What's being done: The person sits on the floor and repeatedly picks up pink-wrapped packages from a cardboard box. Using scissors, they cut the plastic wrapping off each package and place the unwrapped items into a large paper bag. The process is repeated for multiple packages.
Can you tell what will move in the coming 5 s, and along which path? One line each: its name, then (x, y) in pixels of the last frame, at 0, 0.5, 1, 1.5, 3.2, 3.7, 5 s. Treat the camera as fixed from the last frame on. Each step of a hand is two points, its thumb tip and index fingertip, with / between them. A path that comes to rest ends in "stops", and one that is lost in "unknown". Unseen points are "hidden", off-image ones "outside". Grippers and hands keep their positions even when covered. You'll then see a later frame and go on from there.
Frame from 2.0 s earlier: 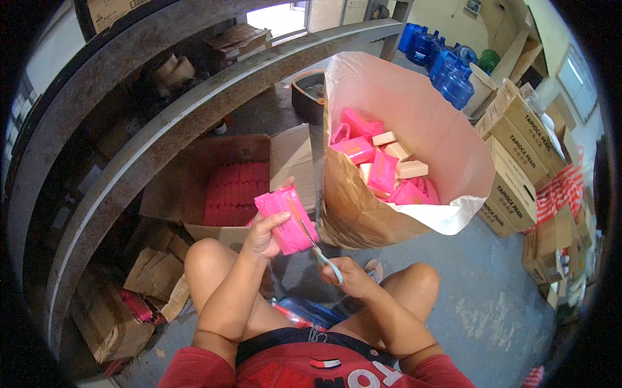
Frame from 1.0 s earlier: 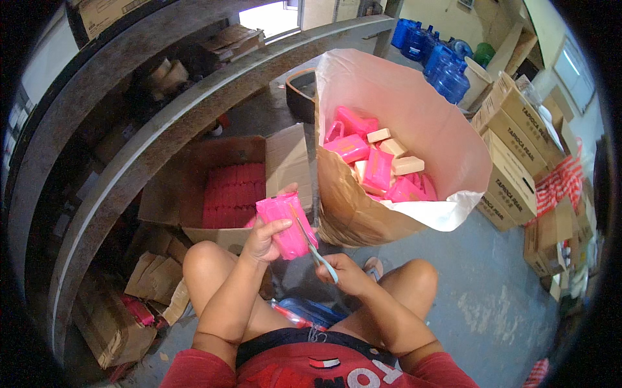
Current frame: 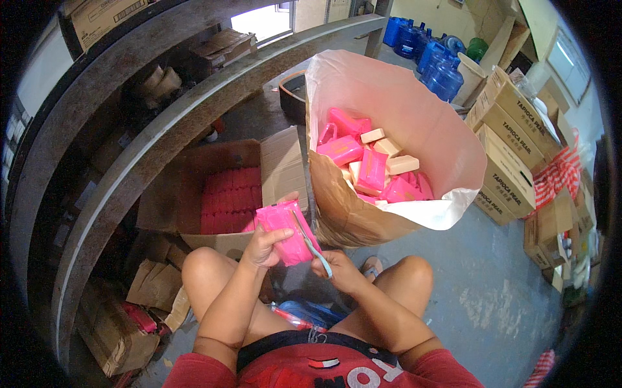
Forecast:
light blue scissors: (309, 244) (312, 241) (313, 240) (307, 273) (311, 277) (312, 278) (312, 265)
pink-wrapped package: (289, 233) (292, 234) (288, 234) (219, 134) (399, 145) stops
left hand: (292, 231)/(294, 196) (299, 237)/(299, 200) (297, 239)/(297, 201) (266, 133)/(205, 84) (268, 244)/(281, 230) (265, 223)/(264, 222) (210, 194)/(209, 185)
right hand: (307, 262)/(314, 272) (312, 257)/(320, 273) (313, 254)/(327, 272) (315, 286)/(319, 279) (312, 281)/(309, 275) (322, 283)/(322, 277) (311, 271)/(315, 261)

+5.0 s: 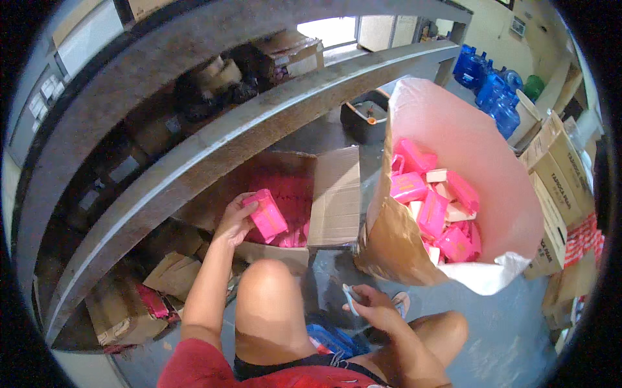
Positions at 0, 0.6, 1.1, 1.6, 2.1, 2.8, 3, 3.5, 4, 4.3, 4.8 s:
light blue scissors: (349, 297) (377, 287) (363, 285) (352, 288) (355, 287) (313, 318) (328, 308) (339, 298) (342, 295) (343, 291) (347, 289)
pink-wrapped package: (265, 214) (342, 300) (338, 300) (331, 303) (339, 304) (292, 255) (318, 249) (343, 264) (352, 263) stops
left hand: (259, 205)/(258, 194) (347, 287)/(349, 277) (348, 288)/(346, 284) (344, 287)/(341, 283) (348, 290)/(345, 284) (275, 249)/(274, 252) (295, 243)/(295, 245) (326, 253)/(329, 255) (331, 253)/(337, 254) (331, 252)/(337, 254) (337, 261)/(334, 264)
right hand: (347, 304)/(352, 293) (366, 293)/(373, 280) (362, 295)/(364, 285) (359, 297)/(362, 286) (361, 296)/(366, 283) (316, 331)/(315, 333) (327, 320)/(325, 332) (340, 303)/(336, 319) (343, 300)/(337, 315) (340, 302)/(342, 315) (343, 297)/(345, 310)

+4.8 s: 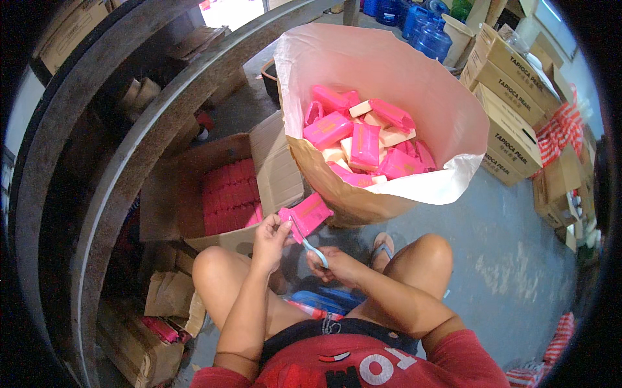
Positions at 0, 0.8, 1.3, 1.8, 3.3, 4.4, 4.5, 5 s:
light blue scissors: (307, 244) (309, 245) (309, 240) (312, 249) (306, 277) (308, 249) stops
pink-wrapped package: (307, 216) (309, 218) (310, 225) (310, 230) (303, 43) (233, 192) (233, 185) (242, 202)
left hand: (288, 221)/(287, 225) (294, 226)/(292, 229) (298, 232)/(298, 233) (301, 244)/(306, 232) (333, 91)/(338, 80) (218, 217)/(218, 168) (212, 208)/(230, 168) (204, 192)/(224, 173)
right hand: (306, 253)/(315, 266) (306, 252)/(315, 264) (310, 246)/(316, 261) (320, 249)/(323, 271) (313, 296)/(324, 295) (300, 275)/(308, 254) (302, 278)/(310, 259) (305, 270)/(311, 268)

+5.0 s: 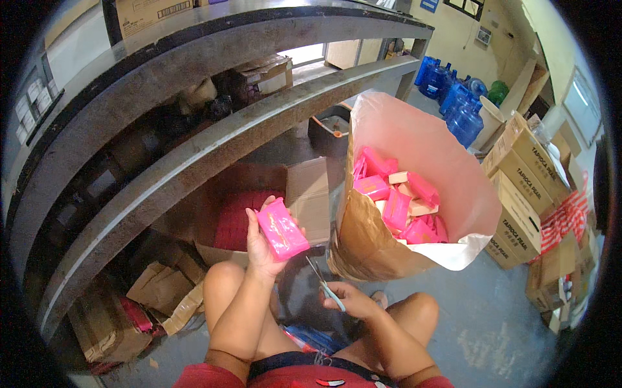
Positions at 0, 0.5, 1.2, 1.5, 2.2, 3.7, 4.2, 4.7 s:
pink-wrapped package: (282, 230) (285, 235) (291, 240) (297, 245) (294, 241) (310, 253) (316, 260) (318, 266)
left hand: (250, 209)/(273, 199) (254, 212)/(277, 203) (257, 214)/(290, 212) (266, 219)/(296, 220) (259, 224)/(287, 212) (286, 245)/(308, 223) (298, 254)/(317, 232) (303, 261)/(321, 235)

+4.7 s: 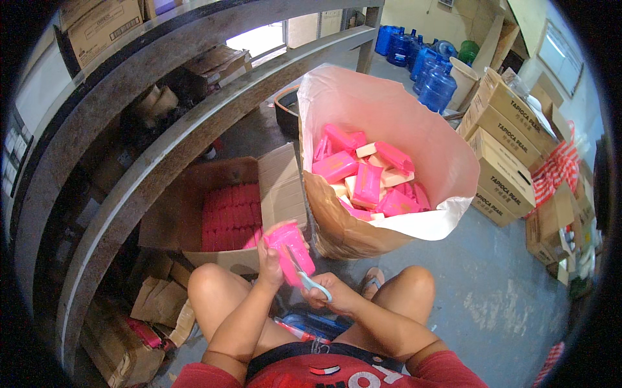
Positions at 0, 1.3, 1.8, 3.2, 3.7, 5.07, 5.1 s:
light blue scissors: (304, 277) (314, 290) (331, 287) (314, 292) (310, 291) (303, 299) (303, 298)
pink-wrapped package: (291, 254) (353, 123) (330, 122) (334, 136) (333, 155) (328, 164) (331, 161)
left hand: (271, 252)/(291, 222) (373, 80)/(378, 98) (351, 73)/(352, 88) (379, 105)/(372, 110) (372, 92)/(356, 113) (325, 174)/(337, 161) (331, 172)/(341, 159)
right hand: (302, 291)/(315, 300) (315, 308)/(319, 303) (331, 307)/(337, 300) (317, 314)/(323, 300) (314, 313)/(321, 299) (307, 317)/(315, 305) (307, 317)/(315, 305)

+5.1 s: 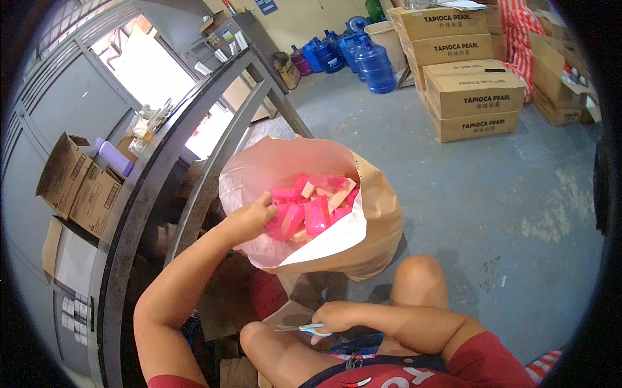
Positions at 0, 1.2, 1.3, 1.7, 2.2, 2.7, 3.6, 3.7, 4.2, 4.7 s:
light blue scissors: (307, 328) (308, 326) (309, 326) (308, 327) (320, 318) (330, 319) (344, 320) stops
pink-wrapped package: (277, 217) (272, 168) (266, 167) (276, 169) (257, 196) (220, 251) hidden hidden hidden hidden
left hand: (271, 230)/(272, 216) (262, 165)/(260, 159) (261, 164)/(258, 158) (276, 168)/(266, 161) (323, 230)/(329, 199) (243, 333)/(230, 316) (314, 282)/(311, 280) (318, 283)/(315, 280) (318, 286)/(316, 283) (271, 315)/(267, 315)
right hand: (313, 342)/(325, 329) (316, 340)/(328, 325) (317, 340)/(328, 325) (317, 340)/(328, 325) (321, 327)/(327, 317) (334, 317)/(337, 304) (347, 322)/(352, 315) (347, 323)/(353, 316) (350, 319)/(359, 313) (351, 320)/(358, 315)

